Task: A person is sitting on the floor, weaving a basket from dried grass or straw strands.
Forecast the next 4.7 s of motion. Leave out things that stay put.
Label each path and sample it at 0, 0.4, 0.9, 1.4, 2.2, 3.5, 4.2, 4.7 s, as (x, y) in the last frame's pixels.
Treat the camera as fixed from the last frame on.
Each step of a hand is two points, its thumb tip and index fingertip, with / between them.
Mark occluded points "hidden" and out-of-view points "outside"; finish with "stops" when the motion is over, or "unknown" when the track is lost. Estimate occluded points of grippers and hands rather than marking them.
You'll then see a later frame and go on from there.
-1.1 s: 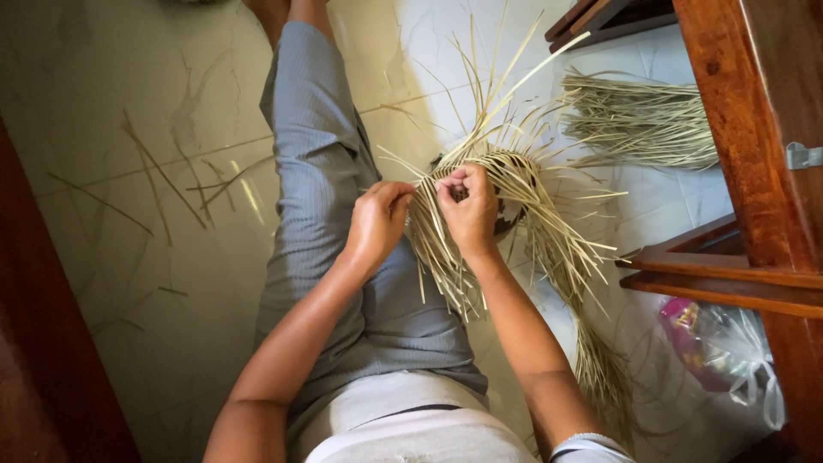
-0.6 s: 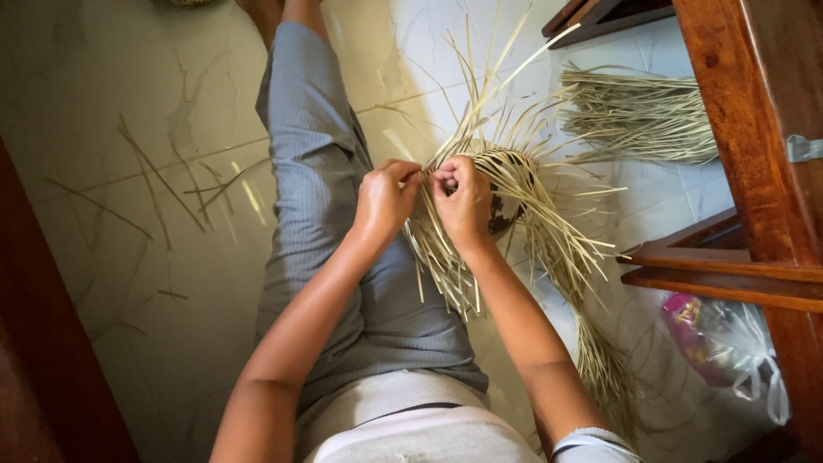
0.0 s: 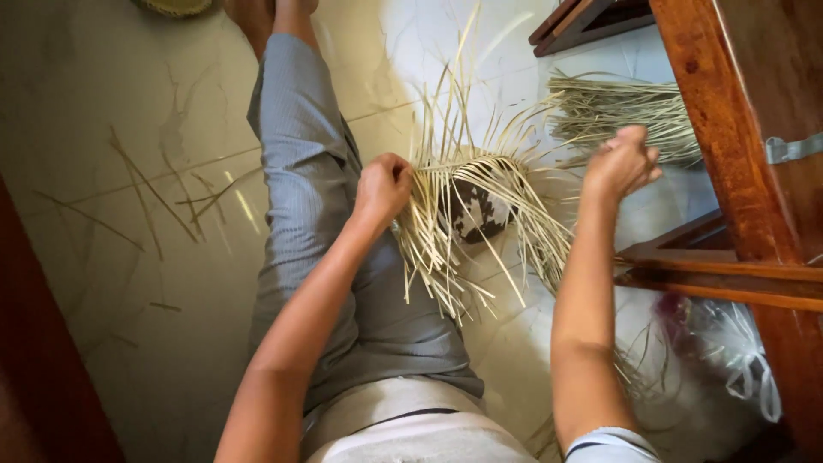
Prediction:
left hand: (408, 173)/(407, 173) (410, 178)/(407, 172) (407, 175)/(405, 173) (408, 177)/(410, 175) (409, 175)/(413, 174) (421, 174)/(422, 172) (425, 174)/(424, 171) (428, 174)/(426, 172)
right hand: (597, 149)/(614, 134) (440, 182)/(458, 170) (423, 181)/(426, 174) (415, 173)/(414, 173) (423, 173)/(424, 170) (429, 162)/(431, 161) (437, 166)/(438, 159) (438, 169)/(445, 162)

